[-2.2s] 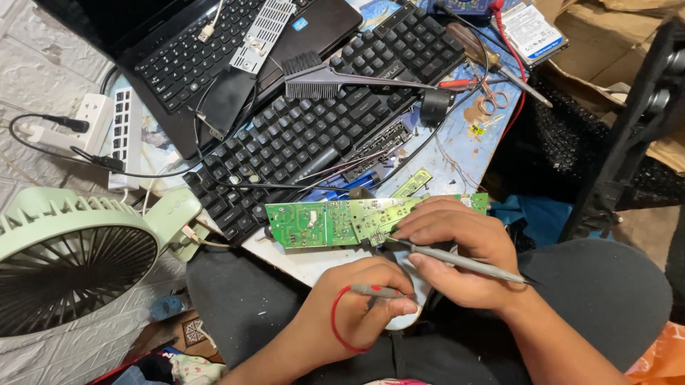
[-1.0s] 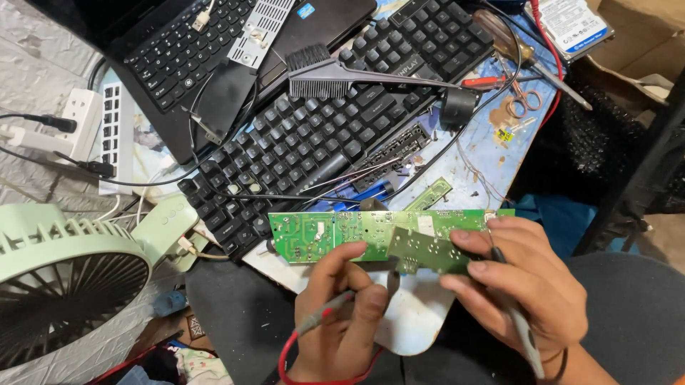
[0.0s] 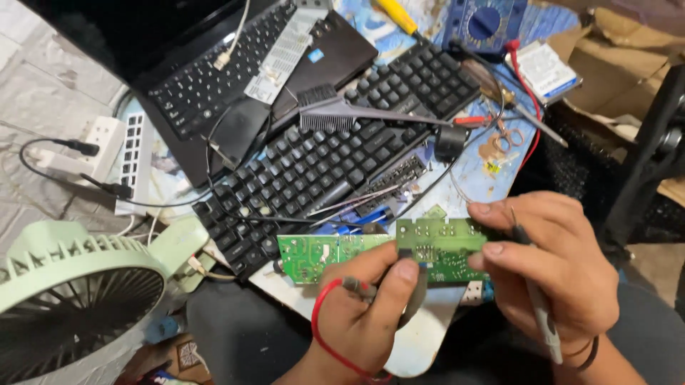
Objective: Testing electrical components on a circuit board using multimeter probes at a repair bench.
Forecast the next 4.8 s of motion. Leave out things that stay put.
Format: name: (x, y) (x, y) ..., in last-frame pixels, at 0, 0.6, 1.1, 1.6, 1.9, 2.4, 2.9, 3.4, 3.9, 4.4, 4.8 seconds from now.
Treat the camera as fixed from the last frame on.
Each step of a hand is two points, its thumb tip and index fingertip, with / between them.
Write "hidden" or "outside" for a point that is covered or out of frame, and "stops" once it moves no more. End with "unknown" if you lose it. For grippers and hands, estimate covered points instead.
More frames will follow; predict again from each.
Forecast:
small olive-green circuit board with ribbon cable: (441, 237) (450, 200) (450, 206) (453, 205) (452, 205) (458, 201) (417, 206) (367, 193) (372, 197) stops
gray multimeter probe with red lead: (360, 288) (359, 262) (360, 262) (362, 264) (363, 262) (372, 270) (361, 256) (336, 264) (342, 271) (342, 271) (348, 275)
gray multimeter probe with black lead: (537, 294) (548, 245) (543, 251) (544, 249) (545, 249) (581, 213) (568, 234) (485, 283) (489, 282) (492, 284) (498, 287)
left hand: (409, 261)/(430, 272) (421, 231)/(423, 254) (422, 231)/(446, 223) (424, 241)/(432, 229) (425, 236)/(442, 226) (430, 265)/(428, 242) (424, 246)/(439, 249) (396, 226)/(416, 209) (407, 235)/(415, 199) stops
right hand: (484, 254)/(487, 249) (496, 204)/(506, 201) (491, 219)/(507, 211) (498, 220)/(507, 210) (502, 221)/(509, 214) (495, 201)/(539, 152) (508, 186)/(497, 147) (444, 275)/(446, 245) (442, 261)/(439, 239) (440, 265)/(438, 241) (445, 271)/(441, 244)

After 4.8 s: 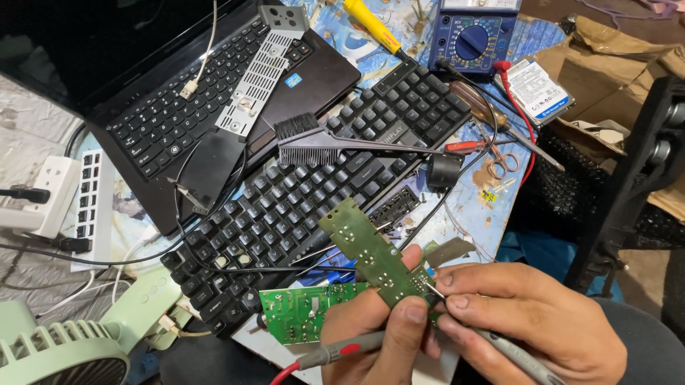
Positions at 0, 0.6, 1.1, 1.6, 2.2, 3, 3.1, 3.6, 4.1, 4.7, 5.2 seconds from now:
small olive-green circuit board with ribbon cable: (370, 253) (376, 251) (373, 252) (372, 256) (372, 259) (378, 269) (378, 267) (385, 271) (389, 274) (391, 243) (397, 243)
gray multimeter probe with red lead: (347, 349) (349, 349) (347, 351) (344, 356) (346, 359) (374, 364) (373, 363) (383, 365) (386, 365) (345, 355) (355, 356)
gray multimeter probe with black lead: (518, 357) (533, 349) (532, 348) (535, 350) (536, 349) (524, 351) (526, 351) (516, 356) (524, 351) (545, 306) (540, 308)
left hand: (417, 304)/(420, 253) (419, 303)/(419, 251) (419, 304)/(420, 252) (416, 305)/(420, 251) (421, 309)/(428, 264) (419, 302)/(417, 259) (420, 303)/(415, 260) (424, 299)/(426, 266) (426, 298)/(431, 270) (409, 296)/(407, 227) (399, 299)/(377, 229)
right hand: (455, 332)/(450, 304) (463, 328)/(455, 301) (463, 328)/(456, 303) (471, 335)/(460, 303) (470, 332)/(459, 302) (459, 334)/(453, 302) (458, 336)/(452, 302) (448, 322)/(443, 301) (454, 325)/(451, 303) (475, 318)/(459, 281) (453, 308)/(445, 289)

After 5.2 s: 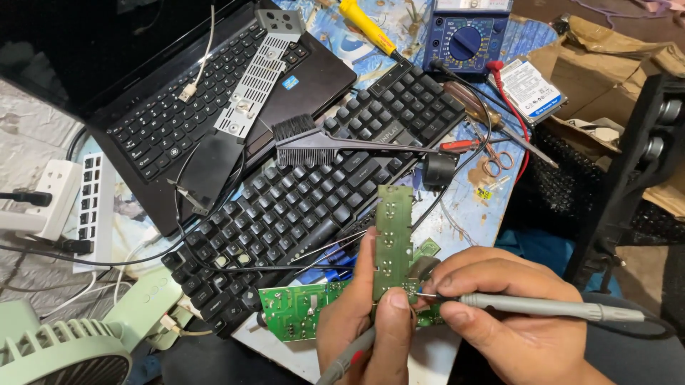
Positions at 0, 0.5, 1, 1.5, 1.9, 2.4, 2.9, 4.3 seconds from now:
small olive-green circuit board with ribbon cable: (393, 244) (396, 244) (398, 244) (402, 243) stops
gray multimeter probe with black lead: (535, 307) (528, 310) (533, 333) (536, 330) (538, 321) (538, 324) (539, 322) (548, 323)
left hand: (395, 299)/(373, 230) (393, 297)/(377, 230) (395, 296)/(385, 234) stops
right hand: (449, 308)/(441, 289) (442, 310)/(438, 292) (437, 318)/(438, 300) (440, 317)/(438, 306) (442, 311)/(442, 298) (443, 312)/(441, 304) (441, 312)/(441, 303) (450, 317)/(452, 302)

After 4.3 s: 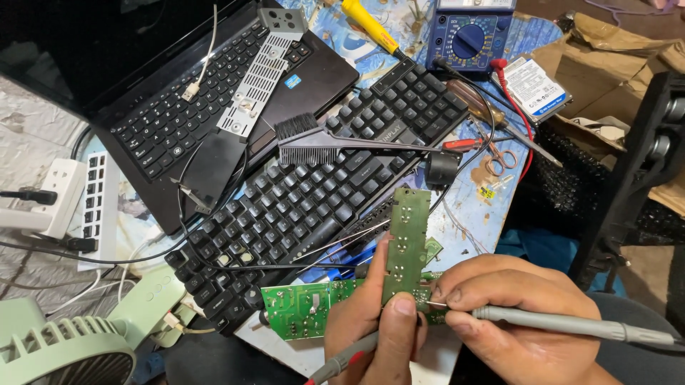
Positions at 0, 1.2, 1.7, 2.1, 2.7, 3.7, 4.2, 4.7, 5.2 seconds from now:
small olive-green circuit board with ribbon cable: (407, 246) (399, 247) (398, 246) (402, 247) (327, 231) (314, 241) (321, 245) (323, 244) (318, 230)
gray multimeter probe with red lead: (350, 357) (375, 363) (375, 362) (379, 364) (289, 355) (249, 370) (257, 367) (262, 368) (272, 345)
gray multimeter probe with black lead: (551, 323) (495, 366) (496, 366) (512, 362) (633, 223) (403, 191) (409, 205) stops
pink tweezers: (341, 241) (341, 241) (341, 241) (341, 241) (341, 241) (341, 241) (394, 239) (459, 238) (436, 277)
left hand: (402, 299)/(386, 230) (405, 300)/(380, 238) (404, 300)/(377, 240) (410, 301)/(383, 237) (331, 278)/(335, 219) (308, 301)/(315, 228) (313, 304)/(322, 219) (314, 299)/(315, 219) (321, 286)/(318, 220)
right hand: (452, 317)/(454, 302) (442, 340)/(435, 317) (441, 333)/(434, 316) (448, 325)/(435, 313) (573, 230)/(585, 195) (412, 233)/(425, 201) (358, 229)/(363, 229) (461, 285)/(464, 228) (504, 245)/(465, 251)

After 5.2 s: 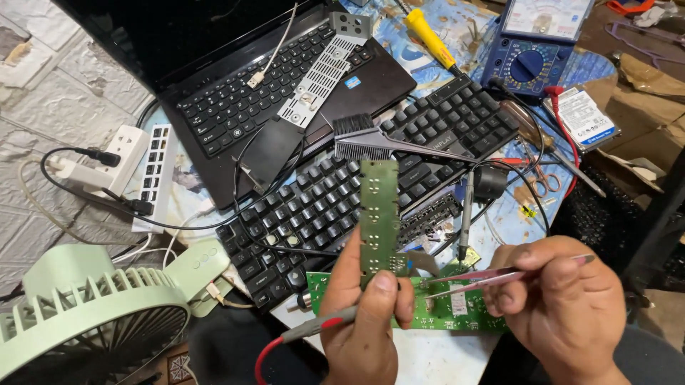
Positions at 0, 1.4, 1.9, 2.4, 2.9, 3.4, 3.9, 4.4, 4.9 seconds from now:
small olive-green circuit board with ribbon cable: (379, 221) (426, 233) (427, 235) (426, 238) (433, 242) (436, 241) (441, 251) stops
gray multimeter probe with red lead: (325, 323) (365, 330) (362, 332) (372, 348) (389, 355) (393, 354) (367, 353) (368, 351) (382, 360)
pink tweezers: (508, 275) (511, 342) (514, 341) (505, 347) (509, 341) (521, 349) (546, 351) (546, 343) (526, 352)
left hand: (382, 273)/(375, 214) (424, 283)/(417, 216) (423, 286)/(415, 218) (427, 292)/(415, 226) (434, 296)/(423, 236) (438, 294)/(430, 237) (440, 302)/(425, 231) (442, 304)/(433, 234) (445, 304)/(433, 236)
right hand: (566, 258)/(519, 261) (455, 321)/(481, 315) (457, 323)/(479, 315) (459, 335)/(475, 323) (465, 335)/(486, 323) (471, 333)/(486, 326) (486, 342)/(505, 328) (483, 343)/(499, 322) (475, 337)/(500, 328)

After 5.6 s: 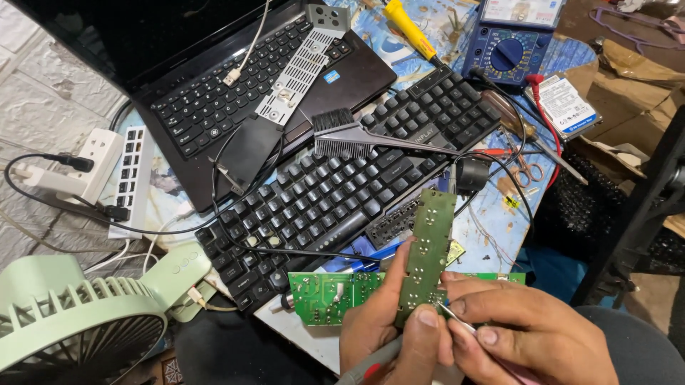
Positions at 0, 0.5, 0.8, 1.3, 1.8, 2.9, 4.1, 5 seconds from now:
small olive-green circuit board with ribbon cable: (428, 252) (434, 255) (437, 258) (446, 258) (450, 259) (447, 259) (439, 259) (437, 260)
gray multimeter probe with red lead: (370, 367) (356, 358) (357, 355) (366, 346) (365, 347) (364, 352) (367, 365) (365, 357)
pink tweezers: (503, 359) (533, 353) (543, 347) (550, 345) (554, 343) (556, 338) (554, 348) (553, 338)
left hand: (429, 309)/(419, 236) (429, 308)/(418, 234) (428, 309)/(421, 234) (430, 307)/(434, 232) (430, 306)/(435, 233) (435, 313)/(435, 238) (432, 312)/(425, 239) (435, 313)/(421, 237)
right hand: (461, 337)/(477, 325) (473, 345)/(488, 328) (480, 344)/(488, 327) (473, 338)/(495, 333) (472, 338)/(495, 333) (476, 338)/(502, 330) (487, 344)/(497, 329) (479, 340)/(496, 329)

